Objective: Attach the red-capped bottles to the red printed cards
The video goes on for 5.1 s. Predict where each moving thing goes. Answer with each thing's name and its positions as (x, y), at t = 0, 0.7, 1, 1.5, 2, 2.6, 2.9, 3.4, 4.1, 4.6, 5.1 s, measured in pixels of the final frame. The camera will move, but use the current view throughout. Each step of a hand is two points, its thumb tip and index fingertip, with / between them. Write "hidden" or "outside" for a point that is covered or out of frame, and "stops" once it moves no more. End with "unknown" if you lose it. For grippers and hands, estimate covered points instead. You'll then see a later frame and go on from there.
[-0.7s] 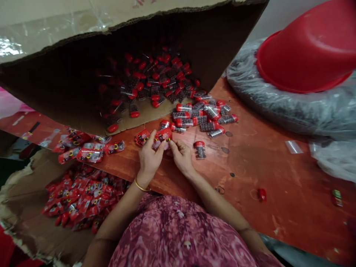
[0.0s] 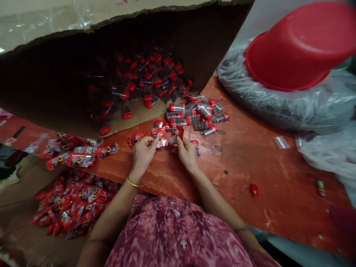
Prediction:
red-capped clear bottle: (195, 148) (195, 148) (197, 148) (196, 165) (189, 162) (183, 152) (177, 147) (177, 150) (173, 152) (178, 153) (147, 154)
red printed card sleeve: (176, 134) (172, 151) (168, 146) (177, 149) (178, 148) (174, 142) (171, 142) (171, 145) (165, 147) (172, 147) (144, 149)
red printed card sleeve: (160, 136) (151, 132) stops
left hand: (159, 138)/(158, 145) (174, 149)/(168, 159) (170, 143)/(165, 152) (177, 142)/(175, 150) (181, 146)/(179, 150) (181, 149)/(179, 152) (181, 148)/(179, 152) (180, 149)/(179, 152) (179, 149)/(178, 155) (185, 153)/(184, 157) (158, 153)/(160, 159)
right hand: (175, 136)/(173, 144) (171, 153)/(172, 161) (193, 149)/(199, 147) (200, 164)/(199, 162) (193, 160)/(191, 159) (186, 155)/(186, 153) (181, 153)/(183, 153) (181, 155)/(182, 153) (176, 157)/(180, 156) (181, 158)/(179, 156) (169, 158)/(177, 152)

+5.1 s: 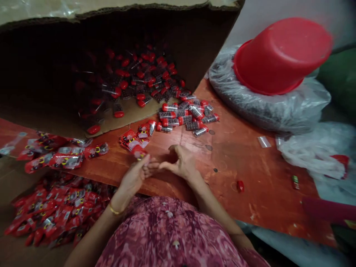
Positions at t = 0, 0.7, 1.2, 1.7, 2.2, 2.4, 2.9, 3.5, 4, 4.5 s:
red-capped clear bottle: (140, 154) (64, 148) stops
red printed card sleeve: (136, 149) (66, 148) stops
red printed card sleeve: (143, 131) (143, 131) (146, 128) (159, 144) (163, 150) (163, 147) (164, 148) (168, 150) (168, 146) (168, 144)
red-capped clear bottle: hidden (184, 149) (186, 148) (186, 148) (186, 148) (186, 148) (186, 149) (180, 163) (176, 155) (173, 150)
left hand: (150, 153)/(152, 159) (133, 142)/(132, 137) (132, 143)/(130, 138) (160, 144)/(155, 154) (169, 151)/(165, 156) (167, 147)/(163, 152) (166, 145)/(164, 151) (175, 152)/(173, 157) (179, 155)/(176, 152) (179, 152)/(177, 154)
right hand: (162, 158)/(170, 152) (182, 151)/(184, 145) (149, 133)/(154, 135) (160, 152)/(161, 155) (170, 154)/(167, 159) (180, 148)/(186, 149) (189, 153)/(187, 148) (186, 162)/(179, 159) (184, 156)/(179, 153) (180, 152)/(181, 150)

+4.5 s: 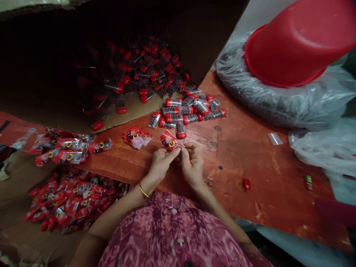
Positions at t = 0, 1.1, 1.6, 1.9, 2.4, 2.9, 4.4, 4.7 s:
red printed card sleeve: (170, 141) (107, 135) stops
red-capped clear bottle: (175, 147) hidden (106, 136) stops
red-capped clear bottle: (181, 130) (181, 130) (181, 130) (181, 130) (181, 130) (181, 130) (183, 160) (181, 164)
red printed card sleeve: hidden hidden hidden (146, 138) (146, 136) (149, 134) (168, 144) (165, 142)
left hand: (181, 149)/(180, 151) (128, 135)/(124, 131) (142, 139)/(140, 135) (141, 139)/(143, 136) (142, 139)/(143, 133) (149, 135)/(148, 144) (168, 141)/(166, 151) (165, 140)/(164, 150)
right hand: (182, 149)/(184, 147) (183, 174)/(172, 166) unknown

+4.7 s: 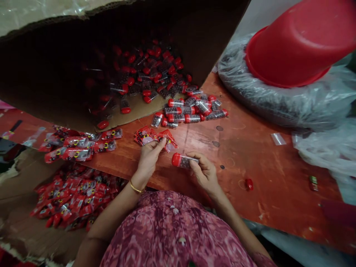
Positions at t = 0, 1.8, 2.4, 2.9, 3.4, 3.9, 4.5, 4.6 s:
red-capped clear bottle: (184, 161) (176, 150) (173, 150) (174, 148) (169, 150) (106, 143) (102, 143) (102, 143)
red printed card sleeve: (168, 140) (169, 141) (165, 141) (170, 139) (163, 141) (102, 143) stops
left hand: (168, 138)/(167, 147) (180, 147)/(179, 155) (178, 145)/(175, 152) (180, 146)/(180, 152) (170, 142)/(176, 148) (97, 138)/(112, 135) (148, 140)/(149, 135) (147, 139)/(149, 135)
right hand: (191, 161)/(186, 156) (182, 151)/(177, 152) (179, 154)/(174, 152) (179, 153)/(174, 151) (173, 155)/(169, 152) (167, 125)/(169, 119) (190, 143)/(187, 133) (189, 143)/(188, 134)

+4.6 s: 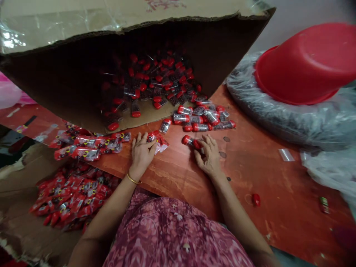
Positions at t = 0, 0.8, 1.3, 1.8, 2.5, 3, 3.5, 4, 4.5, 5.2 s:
red-capped clear bottle: (198, 145) (202, 142) (202, 142) (200, 140) (202, 163) (195, 160) (190, 156) (183, 151) (168, 148) (126, 142)
red printed card sleeve: (157, 140) (169, 141) (176, 142) (177, 144) hidden hidden (180, 141) (175, 144) (163, 142) (125, 140)
left hand: (155, 144)/(156, 140) (165, 139)/(166, 142) (177, 145)/(174, 152) (181, 142)/(176, 148) unknown
right hand: (196, 151)/(196, 142) (176, 139)/(175, 148) (182, 145)/(180, 152) (205, 143)/(201, 135) (203, 166)/(202, 164) (195, 161)/(194, 160) (191, 159)/(188, 156) (186, 155)/(183, 155) (170, 153)/(176, 158) (189, 151)/(190, 142)

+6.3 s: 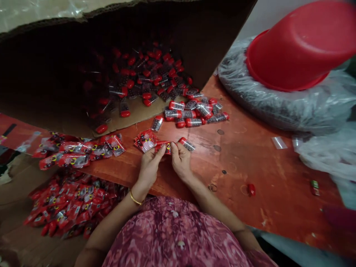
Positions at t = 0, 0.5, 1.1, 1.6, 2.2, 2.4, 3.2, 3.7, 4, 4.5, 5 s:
red-capped clear bottle: (187, 145) (187, 146) (183, 161) (181, 160) (178, 160) (175, 155) (168, 150) (166, 150) (166, 152) (166, 149) (114, 144)
red printed card sleeve: (164, 147) (163, 142) (170, 146) (166, 146) (168, 147) (165, 146) (163, 141) (159, 138) (160, 138) (161, 144) (116, 141)
left hand: (167, 147)/(168, 148) (163, 141)/(160, 146) (171, 143)/(169, 149) (167, 144)/(167, 148) (176, 152)/(171, 150) (177, 154)/(173, 152) (174, 147)/(175, 153) (168, 145)/(171, 146) (161, 145)/(169, 149) (166, 145)/(170, 151) (122, 143)/(119, 142)
right hand: (172, 143)/(171, 154) (184, 150)/(188, 140) (187, 158)/(181, 161) (186, 159)/(180, 162) (184, 159)/(177, 159) (183, 156)/(177, 156) (174, 155)/(170, 156) (172, 156)/(172, 157) (173, 157)/(172, 157) (170, 154)/(173, 156) (173, 149)/(172, 153)

